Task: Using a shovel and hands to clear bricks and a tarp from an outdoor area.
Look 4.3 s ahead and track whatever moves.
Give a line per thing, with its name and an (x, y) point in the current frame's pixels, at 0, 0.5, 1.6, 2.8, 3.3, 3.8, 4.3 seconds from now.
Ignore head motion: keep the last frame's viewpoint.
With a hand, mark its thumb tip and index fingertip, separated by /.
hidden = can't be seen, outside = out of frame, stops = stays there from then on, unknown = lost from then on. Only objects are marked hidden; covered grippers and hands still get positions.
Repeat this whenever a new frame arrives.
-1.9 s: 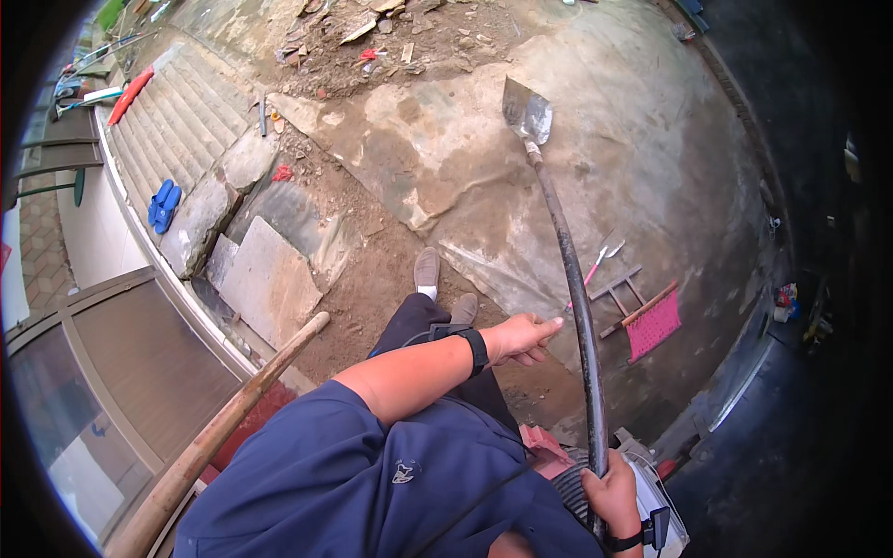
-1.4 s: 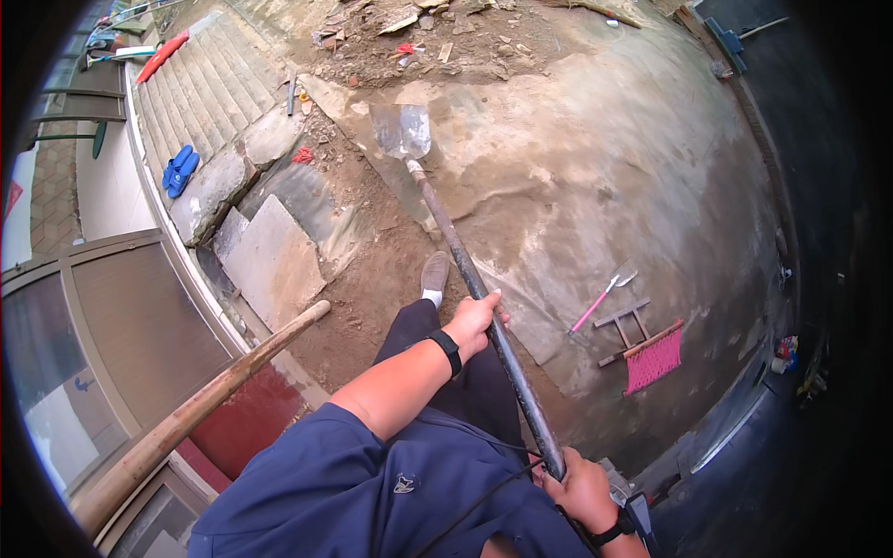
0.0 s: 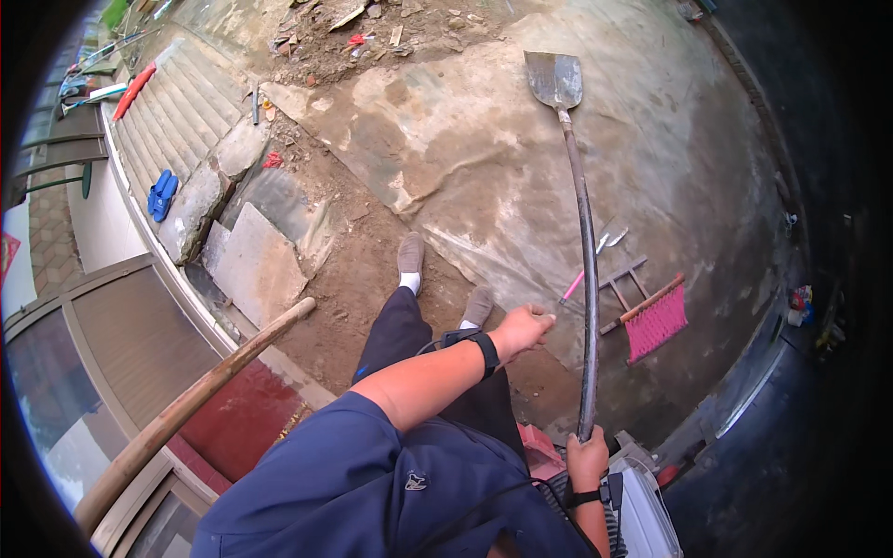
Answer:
long-handled metal shovel: (585, 223) (592, 211) (587, 206) outside outside outside hidden
left hand: (551, 317)/(540, 313) (450, 312)/(449, 313) (423, 251)/(428, 251) (337, 117)/(337, 125) (367, 18)/(364, 30) outside outside
right hand: (573, 440)/(586, 433) (602, 427)/(618, 417) (606, 438)/(613, 409) unknown

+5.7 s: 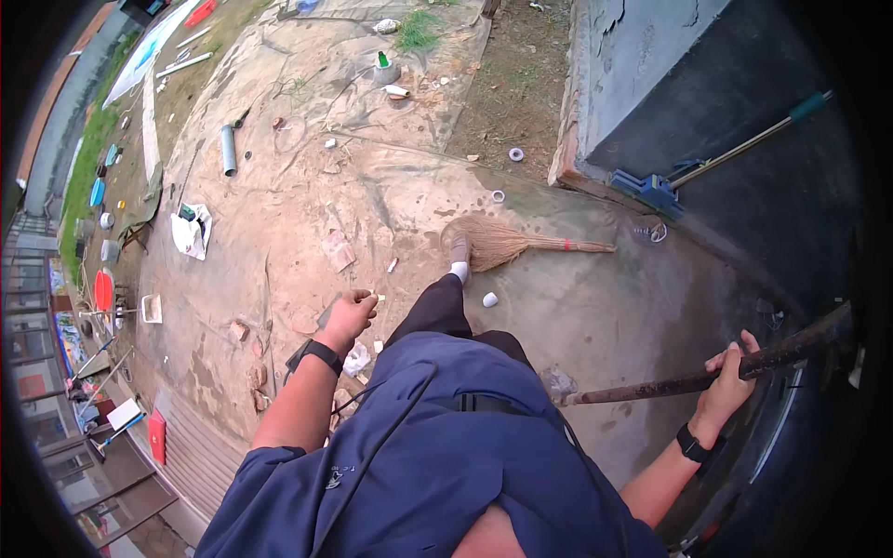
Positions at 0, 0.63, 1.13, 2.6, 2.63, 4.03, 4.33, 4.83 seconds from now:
long-handled metal shovel: (656, 389) (631, 302) (513, 91) (549, 82) (548, 83) (492, 29) hidden hidden
left hand: (375, 297)/(370, 295) (352, 263)/(352, 266) (293, 222)/(296, 227) (307, 166)/(305, 175) (306, 167)/(305, 175) (260, 181)/(267, 194) (247, 163)/(253, 175) (247, 106)/(251, 119)
right hand: (736, 345)/(745, 329) (722, 234)/(730, 208) (588, 4)/outside (625, 75)/(629, 79) (625, 75)/(629, 80) (401, 71)/(411, 82) (368, 62)/(378, 70) (346, 12)/(355, 18)

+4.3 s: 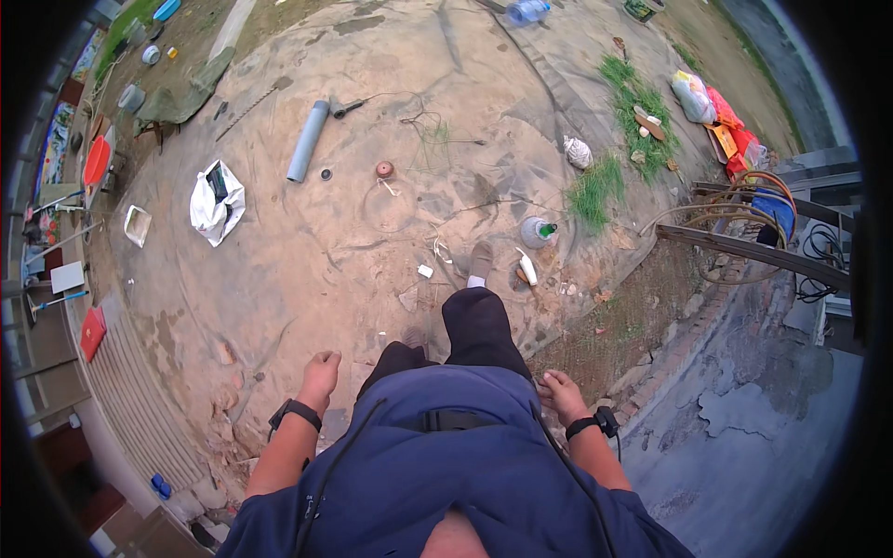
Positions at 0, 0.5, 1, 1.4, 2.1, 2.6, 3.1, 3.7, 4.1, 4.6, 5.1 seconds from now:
left hand: (336, 352)/(335, 356) (376, 263)/(369, 274) (356, 242)/(352, 257) (292, 266)/(299, 276) (179, 267)/(188, 275) (146, 259)/(155, 266) (121, 233)/(127, 240) (136, 172)/(141, 181) (151, 139)/(155, 148) (166, 103)/(169, 113) (177, 66)/(180, 74)
right hand: (547, 374)/(545, 373) (594, 225)/(589, 232) (577, 163)/(575, 171) (478, 118)/(484, 126) (283, 115)/(294, 119) (209, 106)/(222, 107) (204, 126)/(220, 127) (250, 103)/(262, 111) (255, 105)/(266, 113) (250, 90)/(262, 100) (241, 62)/(253, 71)

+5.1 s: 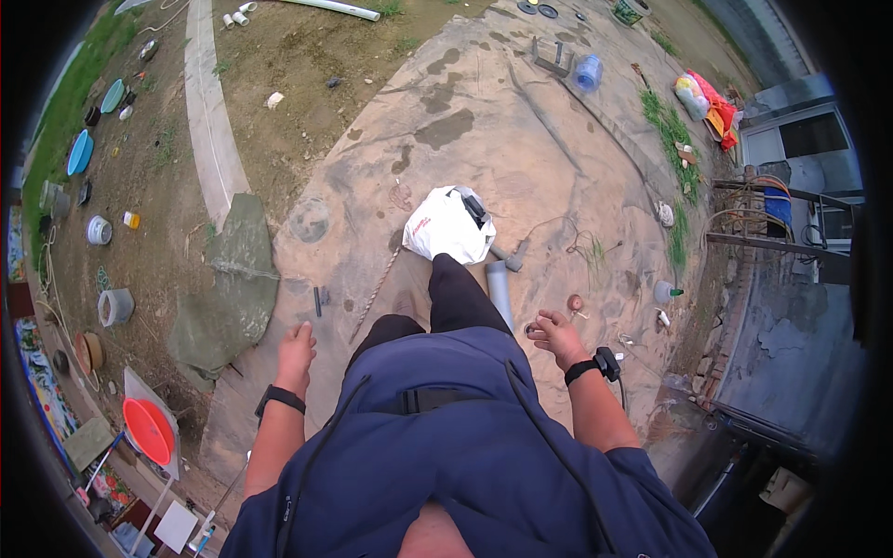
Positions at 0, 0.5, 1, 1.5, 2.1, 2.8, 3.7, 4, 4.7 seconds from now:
left hand: (309, 324)/(308, 325) (331, 258)/(328, 261) (437, 237)/(429, 235) (500, 263)/(492, 257) (564, 388)/(556, 375) (666, 411)/(661, 400) (735, 425)/(737, 413) (751, 425)/(756, 411) (759, 418)/(759, 414)
right hand: (540, 319)/(540, 315) (530, 355)/(528, 354) (523, 421)/(517, 418) (430, 461)/(422, 456) (461, 517)/(457, 512) (557, 517)/(550, 514) (635, 505)/(630, 504) (659, 489)/(650, 488) (666, 489)/(658, 488)

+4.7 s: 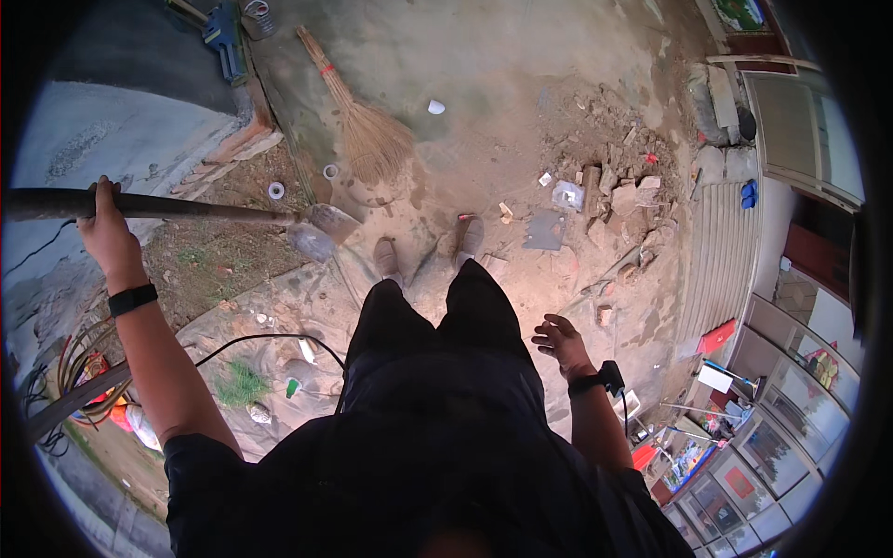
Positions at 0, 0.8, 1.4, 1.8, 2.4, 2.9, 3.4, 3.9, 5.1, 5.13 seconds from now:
long-handled metal shovel: (188, 209) (225, 314) (219, 317) (228, 338) (222, 286) (270, 133) (489, 9) (696, 104) (690, 65) (692, 63)
left hand: (102, 182)/(103, 182) (165, 382)/(162, 368) (153, 369)/(155, 358) (165, 399)/(166, 391) (165, 278)/(172, 284) outside (728, 19)/(716, 4) (740, 71)/(740, 47) outside outside
right hand: (546, 325)/(545, 318) (606, 224)/(599, 227) (578, 191)/(573, 192) (557, 163)/(553, 160) (583, 185)/(576, 180) (611, 236)/(604, 235) (661, 226)/(652, 223) unknown

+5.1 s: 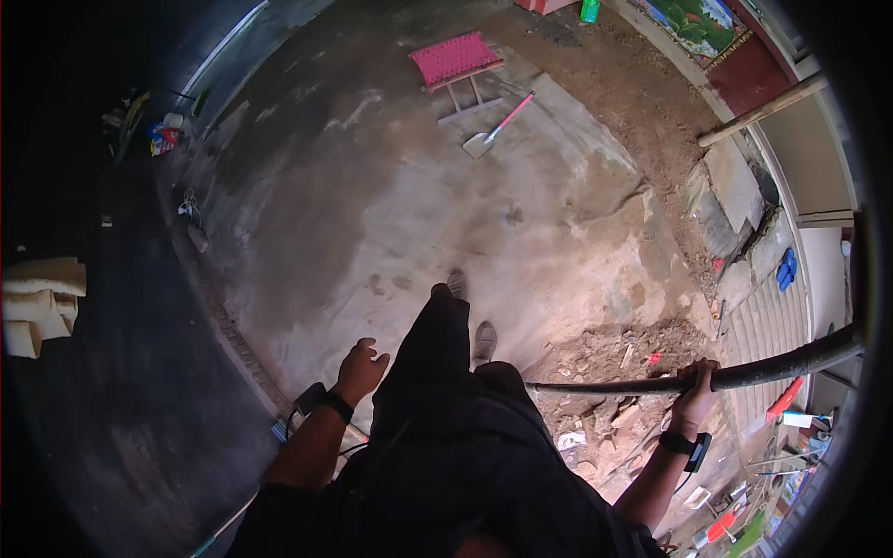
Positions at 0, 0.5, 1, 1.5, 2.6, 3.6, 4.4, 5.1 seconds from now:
long-handled metal shovel: (635, 386) (704, 335) (739, 285) (737, 320) (710, 310) (697, 164) (516, 108) (548, 161)
left hand: (386, 358)/(371, 343) (396, 208)/(385, 195) (456, 145)/(445, 135) (536, 82)/(533, 77) (672, 118)/(671, 118) (706, 177)/(705, 185) (592, 152)/(592, 165) (499, 168)/(494, 157)
right hand: (705, 359)/(702, 370) (777, 342)/(775, 354) (783, 310)/(780, 319) (785, 394)/(779, 402) (758, 411)/(747, 414) (696, 15)/(673, 6) outside unknown

